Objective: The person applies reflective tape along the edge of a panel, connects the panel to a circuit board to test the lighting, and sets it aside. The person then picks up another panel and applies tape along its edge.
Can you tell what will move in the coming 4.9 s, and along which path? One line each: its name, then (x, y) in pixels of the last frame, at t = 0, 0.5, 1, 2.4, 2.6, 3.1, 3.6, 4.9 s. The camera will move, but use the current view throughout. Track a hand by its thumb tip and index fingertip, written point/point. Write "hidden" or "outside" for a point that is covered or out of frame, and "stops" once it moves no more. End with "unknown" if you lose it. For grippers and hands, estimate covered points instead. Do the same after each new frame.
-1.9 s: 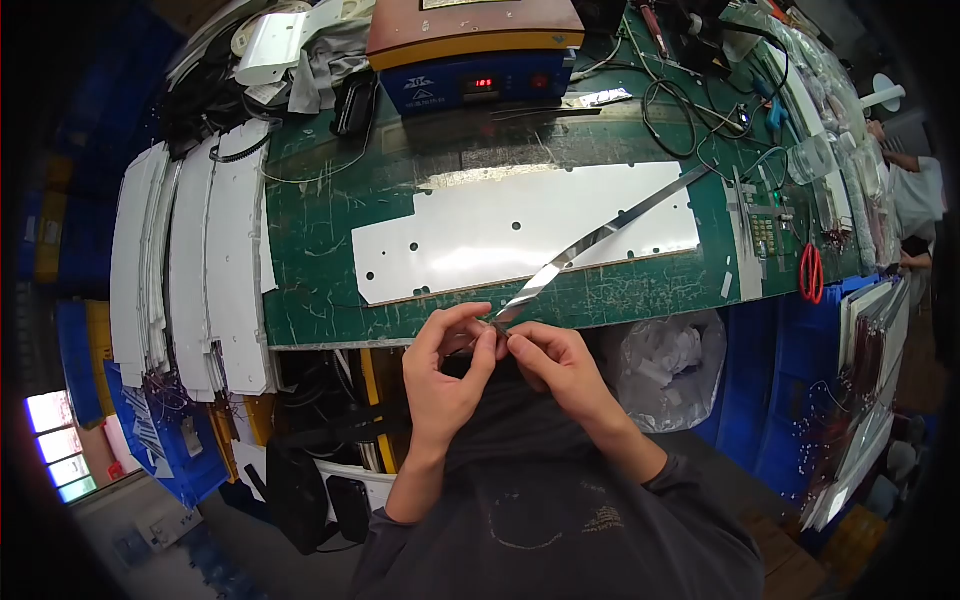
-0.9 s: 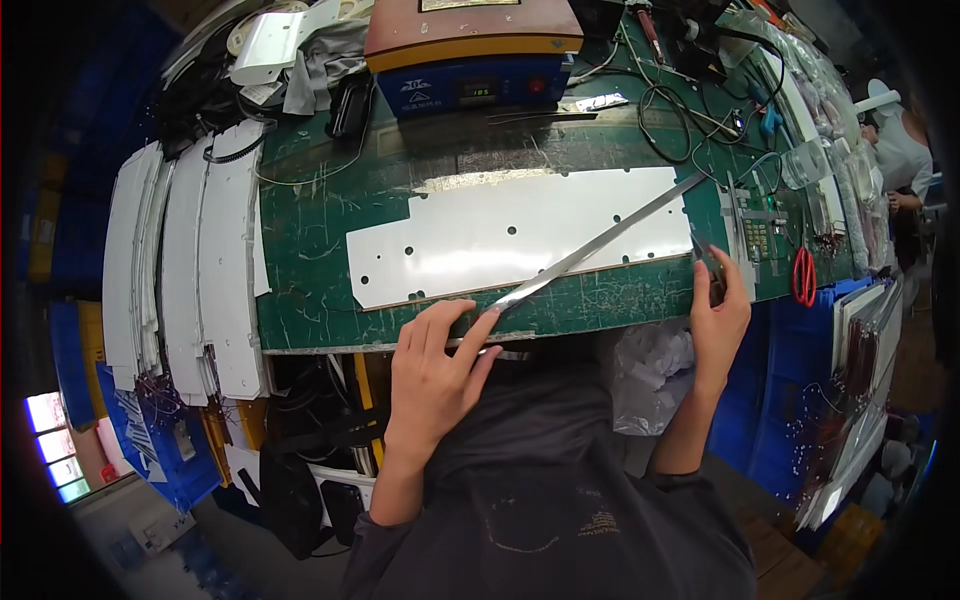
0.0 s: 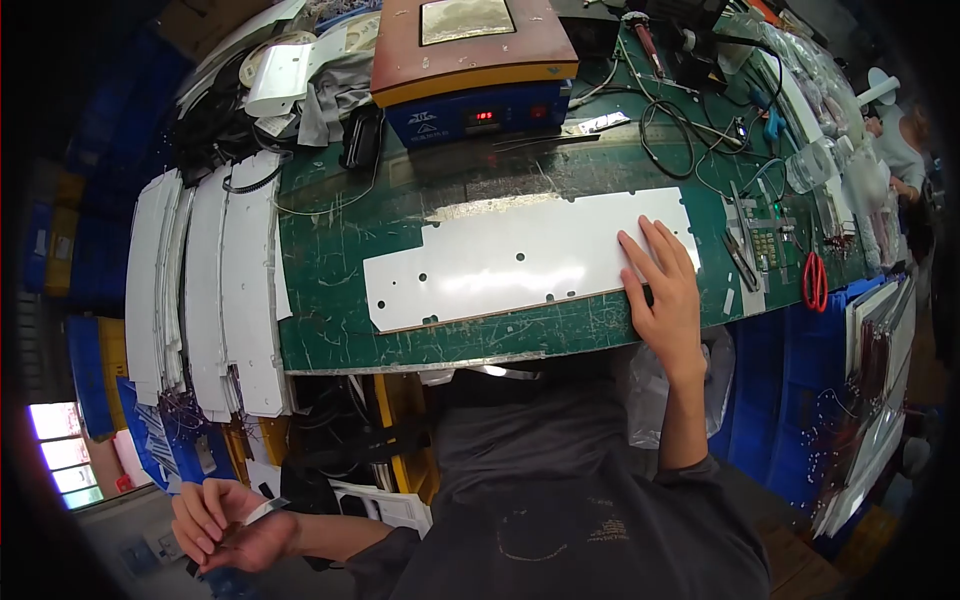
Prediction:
silver reflective tape strip: (267, 510) (455, 389) hidden (455, 388) (456, 389) (488, 387) (497, 390) (484, 383)
left hand: (197, 568)/(210, 554) (534, 394)/(539, 394) (533, 370)/(538, 361) (541, 378)/(541, 372) (542, 378)/(539, 369) unknown
right hand: (632, 271)/(626, 235) (629, 281)/(626, 244) (544, 374)/(533, 356) (545, 379)/(545, 367) (547, 381)/(547, 369) (543, 408)/(544, 401) (552, 410)/(554, 403) (533, 413)/(536, 405)

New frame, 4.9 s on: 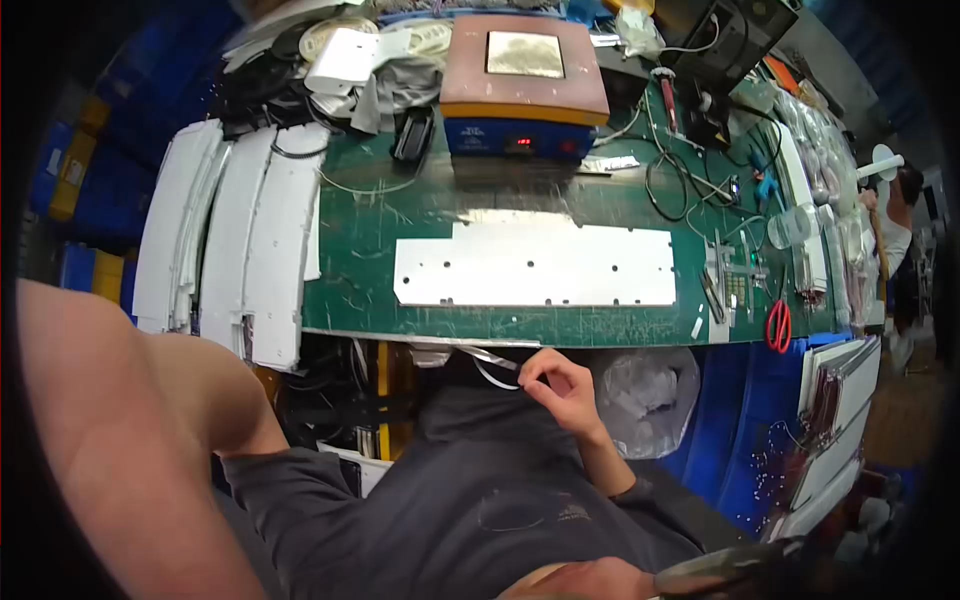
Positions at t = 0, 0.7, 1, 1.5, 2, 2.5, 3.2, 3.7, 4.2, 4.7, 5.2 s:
silver reflective tape strip: (489, 358) (488, 363) (486, 361) (488, 362) (493, 363) (488, 362) (495, 360) (500, 362) (522, 364) (551, 369) (551, 359)
left hand: (145, 317)/(84, 288) (212, 337)/(144, 315) (205, 325)/(137, 307) (210, 319)/(137, 294) (225, 316)/(152, 293) (208, 317)/(128, 291) (246, 288)/(162, 255) (366, 342)/(250, 306) (528, 365)/(539, 339) (551, 369)/(553, 359) (552, 363)/(547, 358)
right hand: (525, 389)/(529, 383) (519, 387)/(519, 381) (518, 385)/(518, 379) (520, 382)/(521, 376) (523, 379)/(523, 373) (518, 386)/(518, 382) (523, 382)/(525, 376) (532, 381)/(534, 374) (540, 380)/(544, 372) (549, 379)/(556, 369) (546, 368)/(554, 353)

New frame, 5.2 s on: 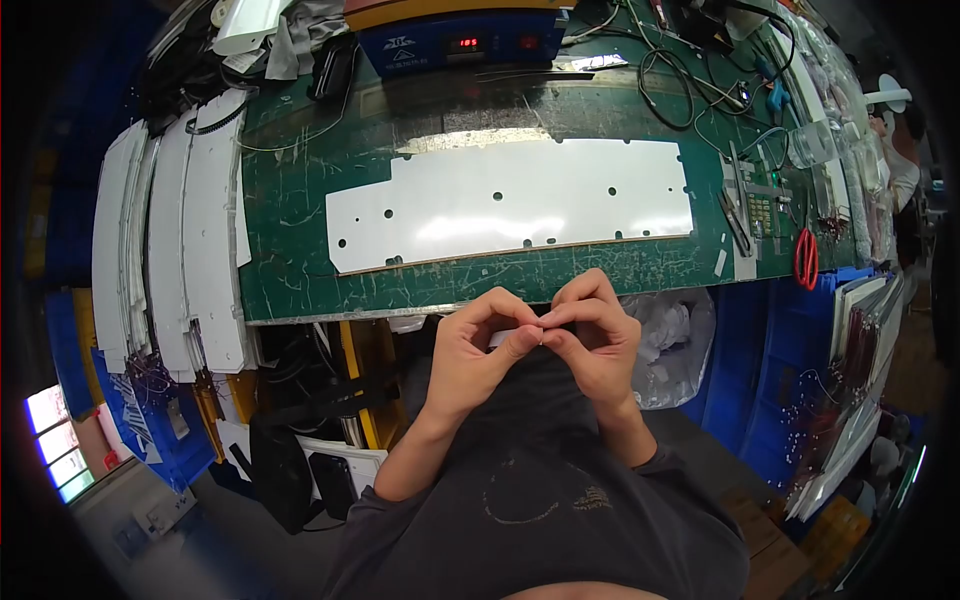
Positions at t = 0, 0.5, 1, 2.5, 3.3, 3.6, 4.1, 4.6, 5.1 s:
silver reflective tape strip: (537, 327) (530, 320) (528, 325) (606, 315) (658, 257) (660, 251) (651, 243) stops
left hand: (538, 333)/(531, 326) (534, 328)/(526, 321) (529, 331)/(522, 323) (593, 318)/(598, 308) (662, 248)/(638, 251) (644, 244)/(630, 242) (633, 239)/(617, 240) stops
right hand: (531, 340)/(540, 318) (525, 333)/(533, 312) (524, 334)/(534, 319) (648, 345)/(663, 329) (701, 247)/(704, 253) (688, 245)/(694, 253) (683, 244)/(690, 252) (682, 241)/(691, 250) (687, 240)/(696, 248)

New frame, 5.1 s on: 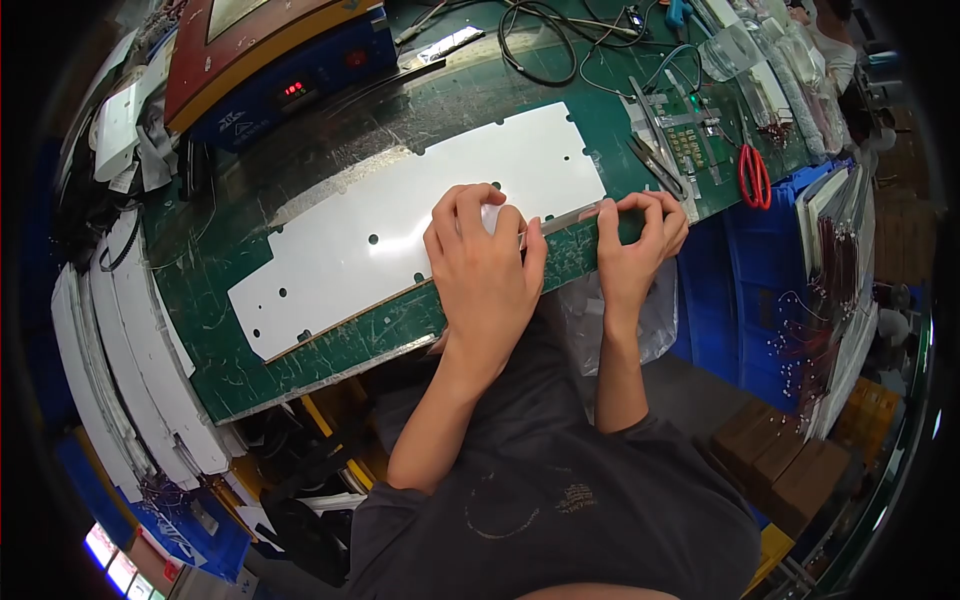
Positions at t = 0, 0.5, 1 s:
left hand: (531, 227)/(514, 232) (531, 227)/(513, 224) (532, 247)/(509, 237)
right hand: (603, 206)/(617, 211) (560, 248)/(555, 221) (601, 227)/(599, 198)

